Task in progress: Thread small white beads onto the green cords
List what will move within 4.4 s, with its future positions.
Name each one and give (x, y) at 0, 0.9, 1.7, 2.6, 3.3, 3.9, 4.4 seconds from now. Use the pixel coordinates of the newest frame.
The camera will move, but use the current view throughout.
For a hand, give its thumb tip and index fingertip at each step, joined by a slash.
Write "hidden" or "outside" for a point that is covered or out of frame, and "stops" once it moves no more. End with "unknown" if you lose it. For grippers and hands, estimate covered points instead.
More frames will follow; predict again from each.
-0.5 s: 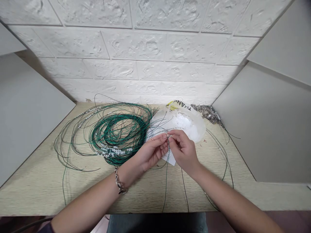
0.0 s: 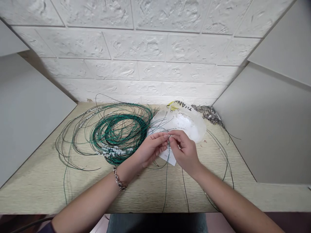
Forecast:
thin green and dark cord strands: (167, 172) (167, 172) (172, 171) (172, 171) (173, 173) (180, 172) (179, 172)
left hand: (169, 137)/(171, 138) (168, 135)/(167, 137) (171, 138)/(170, 139) (167, 136)/(168, 138) (165, 131)/(162, 136) (176, 124)/(178, 126) (176, 112)/(175, 118)
right hand: (171, 140)/(167, 135) (169, 138)/(168, 140) (172, 140)/(169, 135) (165, 137)/(165, 140) (164, 138)/(164, 140) (172, 136)/(172, 139) (172, 134)/(172, 136)

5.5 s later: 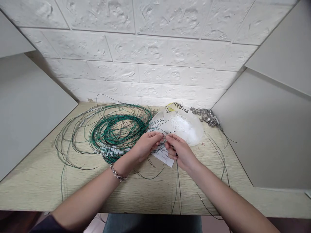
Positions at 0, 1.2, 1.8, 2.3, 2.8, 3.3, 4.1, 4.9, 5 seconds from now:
left hand: (166, 135)/(162, 142) (162, 136)/(164, 133) (163, 135)/(162, 134) (164, 138)/(163, 136) stops
right hand: (166, 135)/(168, 141) (167, 136)/(167, 138) (167, 139)/(171, 142) (167, 139)/(171, 143) stops

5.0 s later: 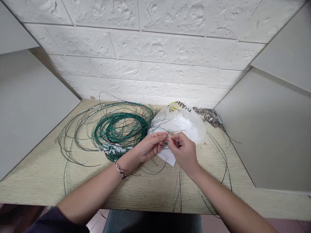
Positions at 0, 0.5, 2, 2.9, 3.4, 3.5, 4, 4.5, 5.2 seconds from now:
right hand: (169, 140)/(170, 143) (170, 139)/(169, 140) (171, 139)/(171, 142) (171, 140)/(171, 142) (170, 140)/(171, 144) (170, 140)/(170, 142) (170, 139)/(170, 143) (167, 139)/(167, 136) (169, 136)/(167, 138)

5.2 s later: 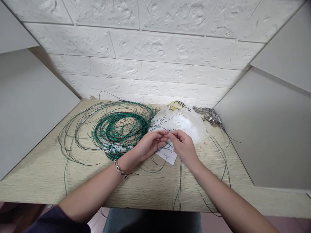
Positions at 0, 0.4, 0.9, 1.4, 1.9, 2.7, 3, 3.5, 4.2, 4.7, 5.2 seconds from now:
left hand: (165, 136)/(168, 133) (165, 134)/(169, 135) (166, 138)/(170, 136) (166, 140)/(170, 134) (167, 136)/(167, 136) (169, 136)/(167, 140) (168, 137)/(169, 138) (166, 140)/(170, 132) (168, 138)/(168, 141) (166, 135)/(168, 138) (166, 138)/(168, 134)

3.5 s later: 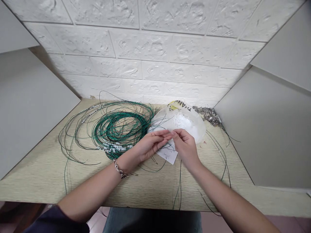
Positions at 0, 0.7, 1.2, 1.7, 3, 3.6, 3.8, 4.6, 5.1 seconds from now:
left hand: (166, 139)/(170, 132) (168, 138)/(168, 141) (166, 134)/(168, 137) stops
right hand: (172, 132)/(171, 134) (170, 132)/(170, 135) (171, 132)/(170, 135) (171, 133)/(170, 136) (171, 138)/(169, 139) stops

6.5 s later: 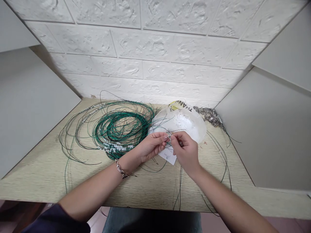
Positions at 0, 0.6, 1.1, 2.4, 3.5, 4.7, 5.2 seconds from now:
left hand: (169, 138)/(168, 138) (170, 138)/(168, 139) (170, 135)/(166, 143) (168, 136)/(171, 133) (168, 138)/(169, 132) (168, 138)/(168, 135) (167, 138)/(167, 134)
right hand: (172, 138)/(172, 140) (170, 138)/(170, 141) (168, 137)/(166, 137) (172, 132)/(171, 135) (173, 135)/(172, 137) (172, 137)/(173, 141) (172, 137)/(173, 141)

